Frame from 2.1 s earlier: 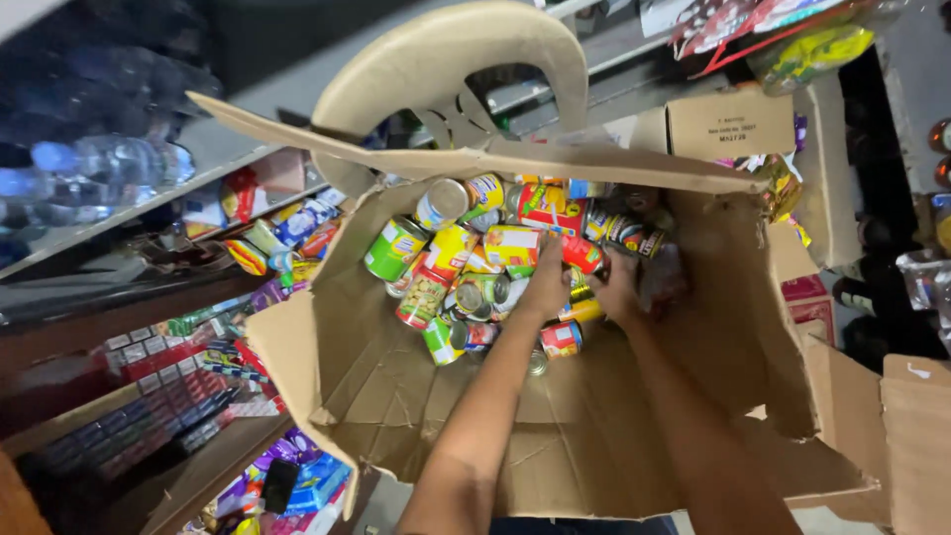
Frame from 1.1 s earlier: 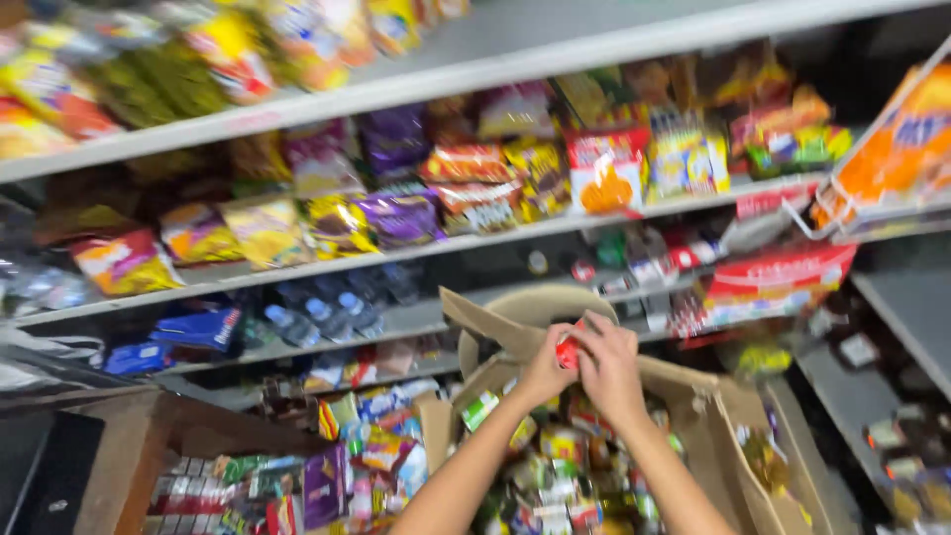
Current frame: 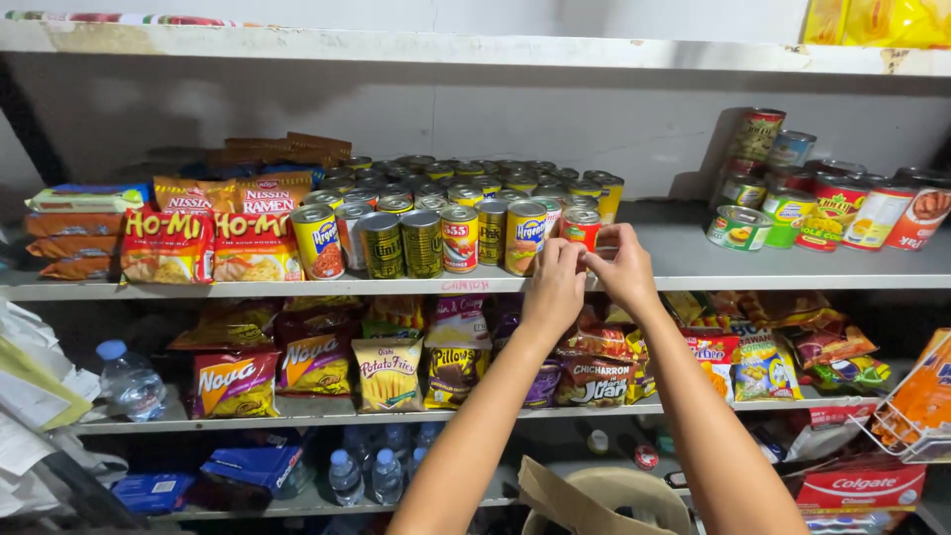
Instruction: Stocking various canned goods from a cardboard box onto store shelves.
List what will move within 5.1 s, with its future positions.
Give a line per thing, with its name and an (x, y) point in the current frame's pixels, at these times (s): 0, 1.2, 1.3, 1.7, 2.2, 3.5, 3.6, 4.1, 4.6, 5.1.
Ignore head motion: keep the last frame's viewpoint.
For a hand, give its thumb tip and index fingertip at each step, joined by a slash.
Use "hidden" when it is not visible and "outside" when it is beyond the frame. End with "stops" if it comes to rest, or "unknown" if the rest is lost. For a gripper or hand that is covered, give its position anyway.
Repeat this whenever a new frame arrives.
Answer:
small red can: (581, 232) (606, 216) stops
black Family's sardine can: hidden hidden hidden hidden hidden outside outside (651, 453) (631, 248) (612, 235)
left hand: (585, 273)/(581, 244) (603, 258)/(603, 237) (605, 258)/(604, 237) (668, 337)/(675, 305) outside/(709, 505) outside outside (656, 484)/(639, 441) (622, 273)/(609, 261) (605, 250)/(591, 256)
right hand: (583, 251)/(601, 228) (609, 251)/(605, 232) (610, 253)/(605, 237) (665, 337)/(678, 305) outside/(716, 511) outside outside (642, 489)/(652, 451) (619, 273)/(652, 245) (604, 258)/(631, 241)

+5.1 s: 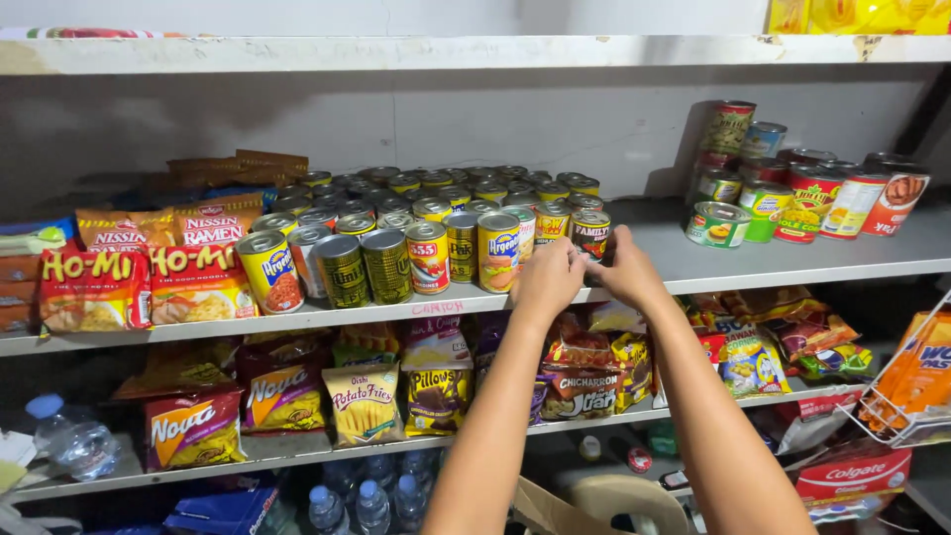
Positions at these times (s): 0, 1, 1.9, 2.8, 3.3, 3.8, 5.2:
black and yellow can: hidden hidden hidden outside outside (667, 394) (547, 235)
left hand: (584, 255)/(570, 261) (579, 263)/(572, 247) outside outside outside (658, 428)/(651, 365) (551, 263)/(546, 254)
right hand: (583, 261)/(610, 243) (594, 262)/(610, 256) outside outside outside (669, 414)/(693, 380) (554, 268)/(564, 263)

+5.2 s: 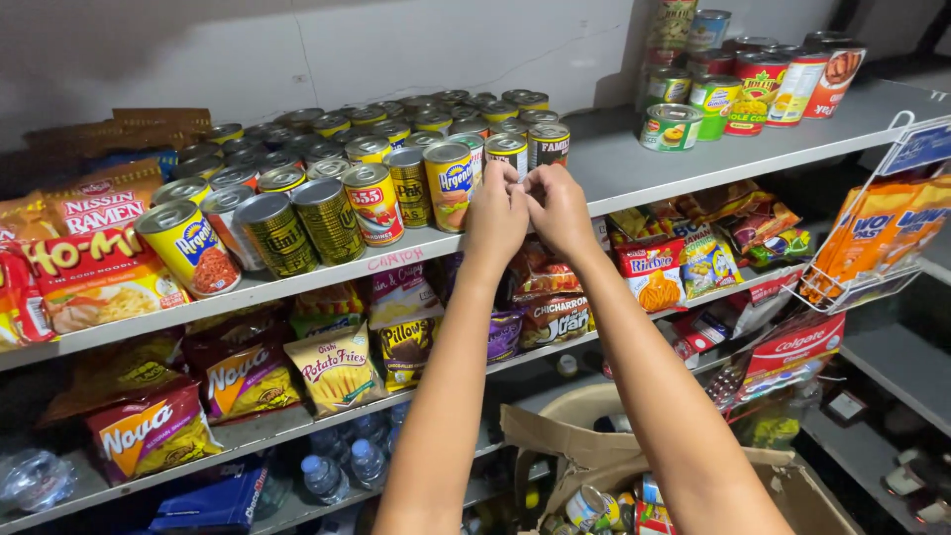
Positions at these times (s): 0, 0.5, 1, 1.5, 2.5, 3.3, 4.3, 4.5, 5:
black and yellow can: (507, 158) (485, 158) stops
wide red and blue can: hidden hidden hidden hidden (704, 529) (705, 516) (725, 116) (694, 112) (670, 119)
left hand: (518, 186)/(510, 177) (516, 190)/(508, 170) (583, 233)/(588, 205) (732, 386)/(724, 353) outside outside/(689, 512) (707, 139)/(692, 115) (684, 137)/(671, 120) (666, 140)/(648, 141)
right hand: (521, 191)/(531, 184) (512, 195)/(510, 182) (604, 246)/(603, 216) (725, 387)/(727, 356) outside/(696, 521) (710, 519)/(712, 510) (696, 151)/(738, 118) (674, 146)/(709, 118) (668, 151)/(685, 154)

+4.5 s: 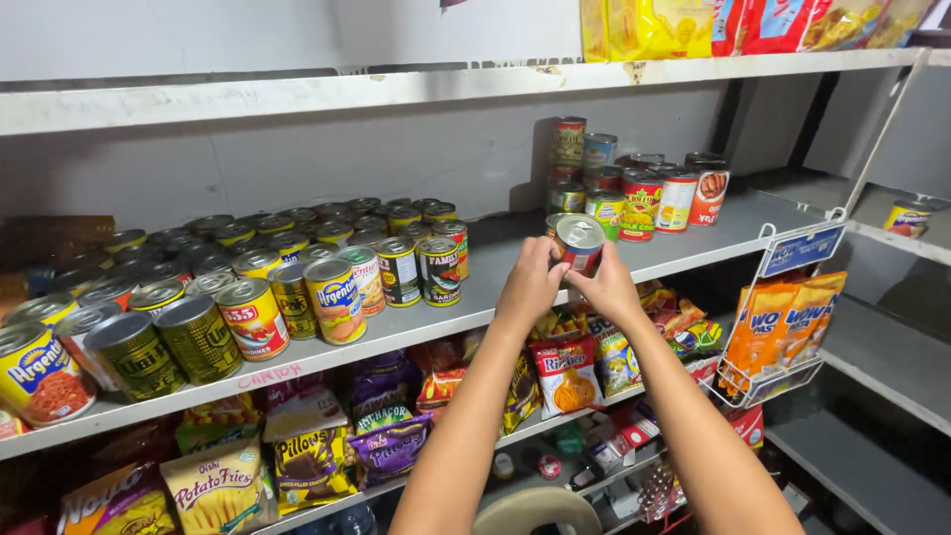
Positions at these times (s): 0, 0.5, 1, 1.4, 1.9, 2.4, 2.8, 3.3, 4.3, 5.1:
wide red and blue can: (576, 244) (562, 246) (550, 243) (539, 238) stops
green Fresca can: hidden hidden hidden hidden hidden hidden hidden outside (518, 440) (405, 282)
left hand: (566, 266)/(553, 253) (558, 265)/(544, 264) (548, 266)/(546, 254) (555, 271)/(541, 255) (637, 403)/(633, 388) outside outside outside (523, 467)/(494, 410) (406, 311)/(401, 303)
right hand: (563, 271)/(593, 246) (563, 272)/(578, 275) (572, 277)/(569, 253) (574, 280)/(562, 253) (630, 410)/(633, 388) outside outside outside (525, 463)/(525, 416) (421, 303)/(431, 298)

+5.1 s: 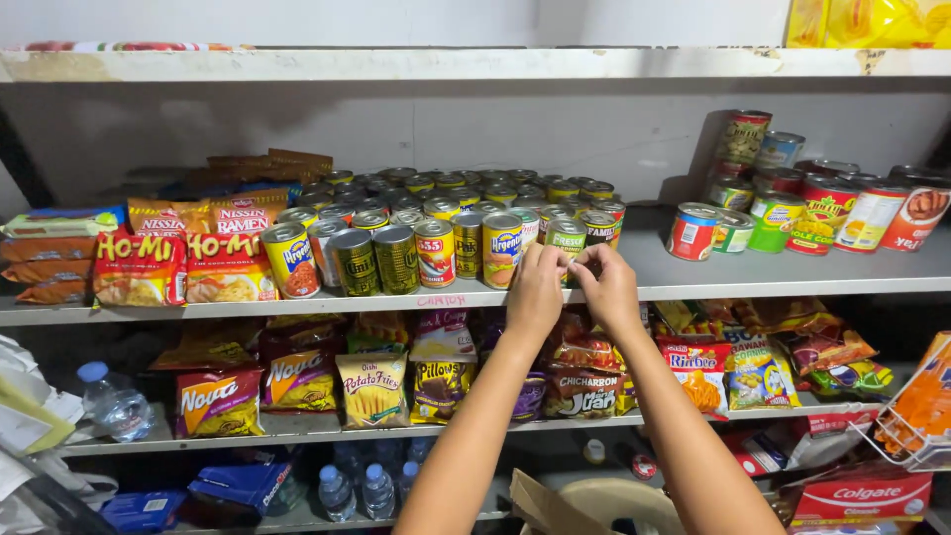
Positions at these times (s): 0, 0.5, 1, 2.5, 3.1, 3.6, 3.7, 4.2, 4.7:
light green can: outside outside outside outside outside outside outside (642, 453) (592, 236)
left hand: (562, 268)/(560, 259) (555, 267)/(553, 258) (559, 271)/(557, 250) outside outside outside outside (639, 484)/(624, 437) (578, 267)/(569, 218)
right hand: (574, 265)/(584, 262) (567, 264)/(574, 262) (563, 256)/(567, 253) outside outside outside outside (632, 479)/(645, 441) (577, 259)/(596, 232)

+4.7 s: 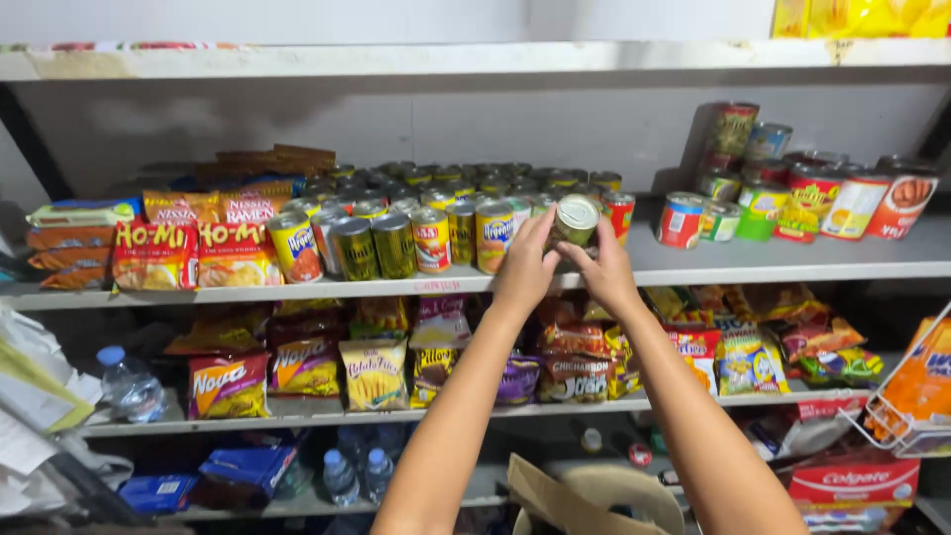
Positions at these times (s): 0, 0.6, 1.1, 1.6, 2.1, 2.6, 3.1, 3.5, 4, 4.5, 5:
light green can: (575, 221) (550, 226) (536, 224) (546, 217) (558, 217) stops
white-labelled pull-tab can: hidden hidden hidden hidden hidden hidden outside outside outside outside (646, 292)
left hand: (562, 252)/(553, 204) (556, 257)/(542, 248) (545, 249)/(536, 242) (548, 241)/(542, 231) (599, 292)/(604, 260) (731, 430)/(732, 397) outside outside outside outside (612, 326)/(614, 271)
right hand: (561, 244)/(580, 218) (562, 248)/(572, 251) (557, 248)/(563, 247) (565, 256)/(561, 246) (603, 291)/(607, 263) (734, 436)/(739, 398) outside outside outside outside (624, 316)/(652, 271)

